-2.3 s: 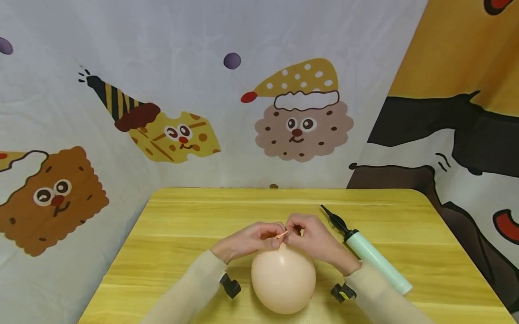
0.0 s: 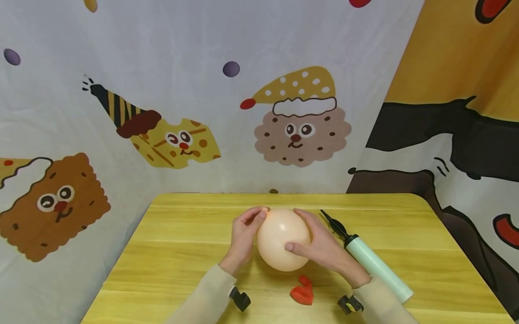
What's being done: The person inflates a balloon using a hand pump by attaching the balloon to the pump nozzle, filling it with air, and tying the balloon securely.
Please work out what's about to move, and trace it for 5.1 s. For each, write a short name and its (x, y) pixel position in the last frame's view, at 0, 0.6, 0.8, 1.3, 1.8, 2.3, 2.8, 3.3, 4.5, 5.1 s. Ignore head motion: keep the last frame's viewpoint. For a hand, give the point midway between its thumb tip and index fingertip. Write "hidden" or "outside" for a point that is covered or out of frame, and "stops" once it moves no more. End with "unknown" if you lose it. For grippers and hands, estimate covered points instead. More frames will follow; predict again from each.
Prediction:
peach balloon: (283, 239) (277, 228) (275, 230) (232, 218) (198, 216) (195, 214) (199, 197) stops
red balloon: (302, 293) (302, 293) (302, 293) (302, 293) (302, 293) (302, 293) (302, 293) (302, 293) (297, 298) (264, 241)
left hand: (267, 210) (262, 221) (262, 223) (221, 212) (184, 205) (174, 203) (193, 202) (240, 225) (301, 297) (267, 237)
right hand: (292, 226) (294, 216) (292, 217) (305, 215) (308, 217) (308, 218) (308, 221) (309, 228) (330, 234) (322, 234)

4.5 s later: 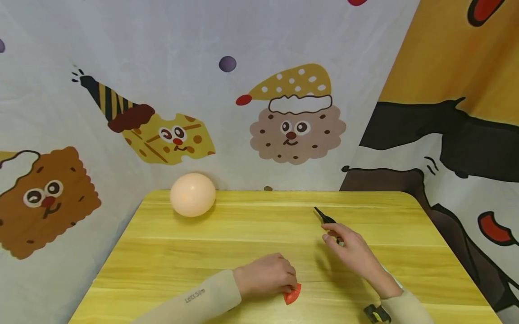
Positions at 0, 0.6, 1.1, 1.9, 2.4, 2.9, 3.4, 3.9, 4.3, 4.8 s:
red balloon: (293, 293) (261, 237) (248, 235) (243, 243) (240, 245) (243, 243) (241, 222) (235, 221) (235, 219) (243, 215)
mint green hand pump: (328, 221) (328, 221) (328, 221) (328, 221) (328, 221) (328, 221) (328, 221) (328, 221) (328, 221) (352, 247)
left hand: (295, 293) (262, 234) (241, 236) (240, 245) (235, 245) (233, 243) (238, 231) (238, 217) (237, 213) (243, 210)
right hand: (324, 231) (316, 231) (313, 232) (324, 233) (348, 235) (357, 245) (355, 247) (352, 246) (352, 248) (355, 251)

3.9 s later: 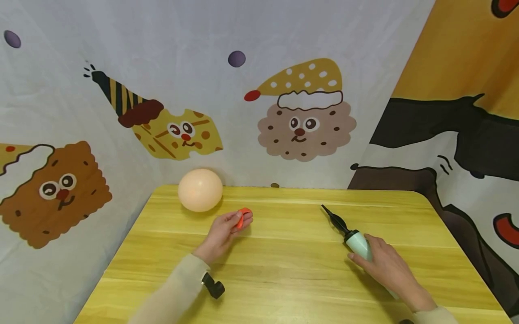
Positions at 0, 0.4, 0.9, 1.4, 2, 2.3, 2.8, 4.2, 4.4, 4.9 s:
red balloon: (242, 217) (242, 215) (250, 212) (251, 211) (253, 210) (253, 210) (254, 210) (257, 211) (255, 212) (253, 211)
mint green hand pump: (362, 248) (362, 248) (360, 247) (354, 244) (332, 248) (324, 253) (316, 257) (309, 251) (308, 251) (303, 251)
left hand: (245, 213) (244, 209) (250, 207) (251, 205) (253, 205) (254, 205) (255, 206) (270, 209) stops
right hand: (360, 246) (360, 247) (363, 250) (351, 244) (327, 248) (318, 253) (312, 257) (304, 252) (303, 252) (298, 252)

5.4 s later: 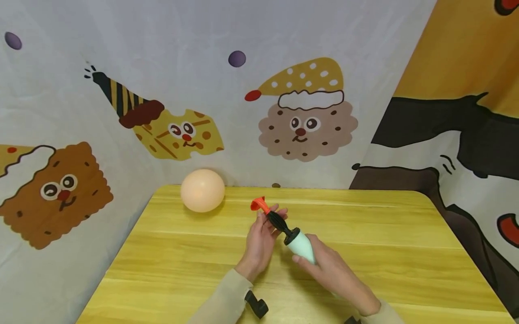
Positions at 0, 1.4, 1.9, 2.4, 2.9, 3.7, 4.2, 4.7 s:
red balloon: (259, 204) (250, 205) (240, 202) (224, 186) (242, 186) (227, 175) (234, 183) (237, 184)
mint green hand pump: (303, 249) (294, 250) (285, 250) (292, 256) (294, 252) (290, 252) (285, 249) (281, 245)
left hand: (270, 208) (261, 209) (252, 206) (239, 197) (258, 201) (242, 189) (249, 199) (251, 199)
right hand: (298, 249) (288, 250) (285, 252) (301, 274) (300, 268) (299, 270) (291, 265) (286, 257)

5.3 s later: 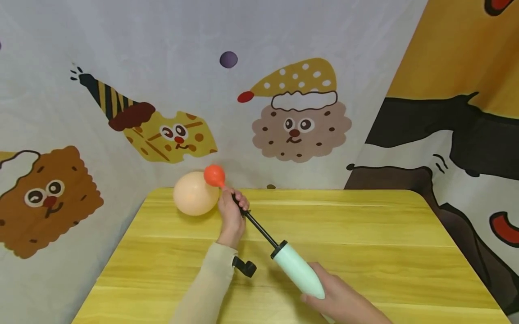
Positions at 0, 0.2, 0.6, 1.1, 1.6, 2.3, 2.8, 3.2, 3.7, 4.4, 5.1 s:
red balloon: (215, 176) (221, 179) (232, 188) (219, 177) (222, 179) (230, 187) (211, 176) (224, 180) (231, 182) (217, 182) (229, 185)
mint green hand pump: (293, 264) (288, 260) (279, 249) (286, 257) (287, 262) (275, 251) (288, 263) (280, 254) (277, 250) (286, 264) (280, 254)
left hand: (232, 190) (238, 195) (249, 205) (234, 193) (238, 197) (245, 205) (229, 192) (241, 199) (245, 201) (236, 201) (245, 205)
right hand: (301, 282) (296, 278) (283, 261) (295, 275) (294, 278) (281, 265) (297, 279) (286, 268) (283, 263) (294, 280) (288, 270)

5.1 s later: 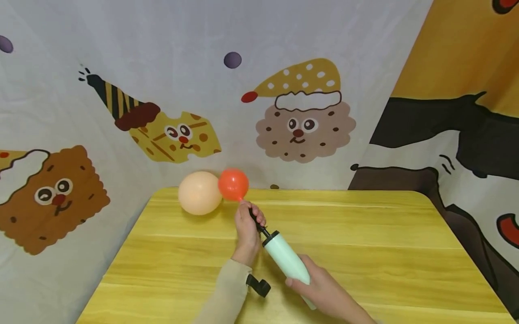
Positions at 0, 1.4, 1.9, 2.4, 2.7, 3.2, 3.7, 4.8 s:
red balloon: (233, 184) (234, 180) (215, 175) (233, 183) (226, 183) (214, 171) (230, 179) (211, 174)
mint green hand pump: (283, 254) (287, 249) (293, 261) (283, 249) (278, 250) (291, 261) (282, 247) (285, 260)
left hand: (248, 204) (248, 201) (231, 194) (250, 206) (247, 204) (231, 191) (249, 203) (236, 195)
right hand: (291, 270) (293, 265) (302, 278) (287, 260) (284, 263) (300, 277) (287, 258) (292, 272)

